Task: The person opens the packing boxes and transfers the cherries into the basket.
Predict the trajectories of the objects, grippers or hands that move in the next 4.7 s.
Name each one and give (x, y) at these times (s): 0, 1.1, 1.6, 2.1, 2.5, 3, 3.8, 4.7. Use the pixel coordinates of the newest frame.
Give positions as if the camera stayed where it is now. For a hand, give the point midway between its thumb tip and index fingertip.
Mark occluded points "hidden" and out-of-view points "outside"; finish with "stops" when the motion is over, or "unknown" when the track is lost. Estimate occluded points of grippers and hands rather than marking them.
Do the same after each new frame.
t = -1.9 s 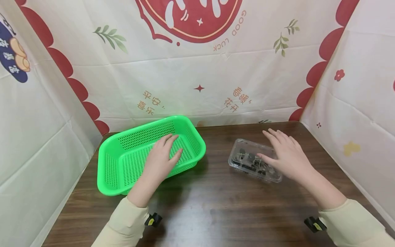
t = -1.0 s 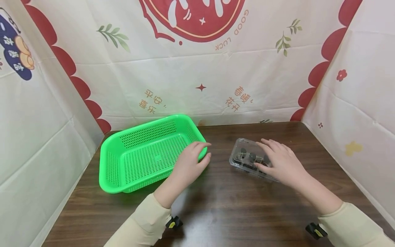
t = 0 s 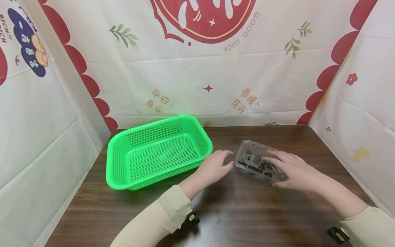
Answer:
clear plastic clamshell box: (260, 161) (262, 163) (257, 161) (251, 161) (250, 159) (249, 159) stops
left hand: (240, 158) (241, 162) (240, 163) (240, 164) (243, 165) (245, 167) (245, 170) (241, 164)
right hand: (274, 172) (282, 172) (275, 174) (266, 174) (263, 173) (259, 172) (258, 172) (254, 176)

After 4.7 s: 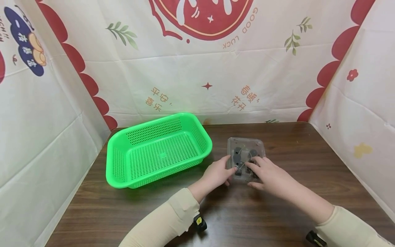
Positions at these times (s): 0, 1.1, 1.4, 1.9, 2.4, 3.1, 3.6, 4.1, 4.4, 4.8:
clear plastic clamshell box: (246, 159) (249, 163) (250, 164) (251, 165) (251, 166) (252, 166) (252, 166) (251, 163) (250, 161) (250, 157)
left hand: (240, 162) (239, 161) (238, 161) (238, 160) (236, 160) (233, 158) (233, 158) (231, 159) (234, 162) (236, 166)
right hand: (253, 174) (261, 176) (263, 176) (261, 180) (258, 181) (254, 182) (249, 182) (245, 177) (243, 173) (242, 167)

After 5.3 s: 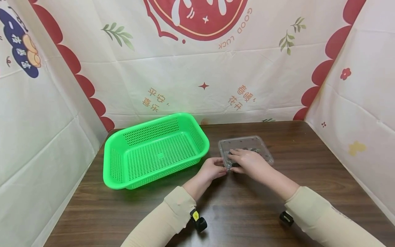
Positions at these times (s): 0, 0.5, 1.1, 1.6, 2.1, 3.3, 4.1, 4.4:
right hand: (237, 162) (235, 161) (235, 161) (236, 161) (234, 162) (233, 163) (246, 163) (254, 164)

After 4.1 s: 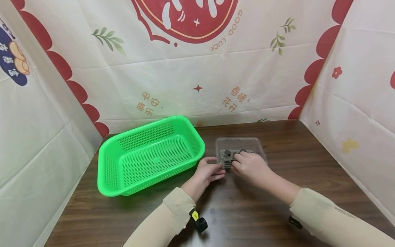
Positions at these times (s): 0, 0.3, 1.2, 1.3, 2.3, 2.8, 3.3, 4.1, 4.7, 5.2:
right hand: (241, 164) (249, 166) (266, 167) (266, 167) (268, 166) (267, 167) (265, 165) (267, 163) (269, 151) (268, 142)

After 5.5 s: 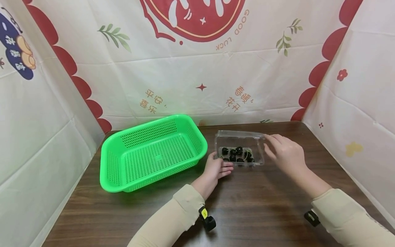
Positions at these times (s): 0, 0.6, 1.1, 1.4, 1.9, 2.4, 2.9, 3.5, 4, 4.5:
clear plastic clamshell box: (239, 148) (239, 145) (239, 144) (239, 142) stops
left hand: (225, 157) (225, 157) (225, 157) (225, 157) (226, 158) (226, 158) (226, 158) (221, 160) (221, 165) (222, 167)
right hand: (271, 139) (270, 132) (268, 128) (267, 127) (264, 127) (262, 130) (256, 139) (251, 146) (246, 150) (242, 152)

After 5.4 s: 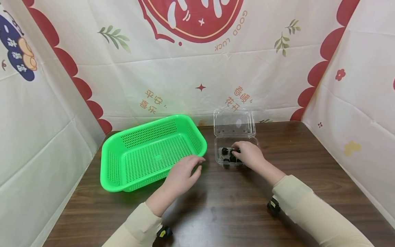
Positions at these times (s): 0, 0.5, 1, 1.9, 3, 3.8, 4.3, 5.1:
green plastic basket: (154, 153) (154, 153) (154, 153) (154, 153) (154, 153) (154, 153) (153, 155) (162, 153)
pair of dark cherries on a stem: (235, 152) (234, 152) (233, 152) (229, 150) (215, 141) (202, 139) (200, 137) (195, 135)
left hand: (209, 164) (196, 165) (181, 157) (162, 159) (128, 163) (106, 162) (113, 165) (123, 163)
right hand: (238, 150) (238, 152) (238, 153) (239, 146) (227, 139) (214, 136) (213, 135) (208, 133)

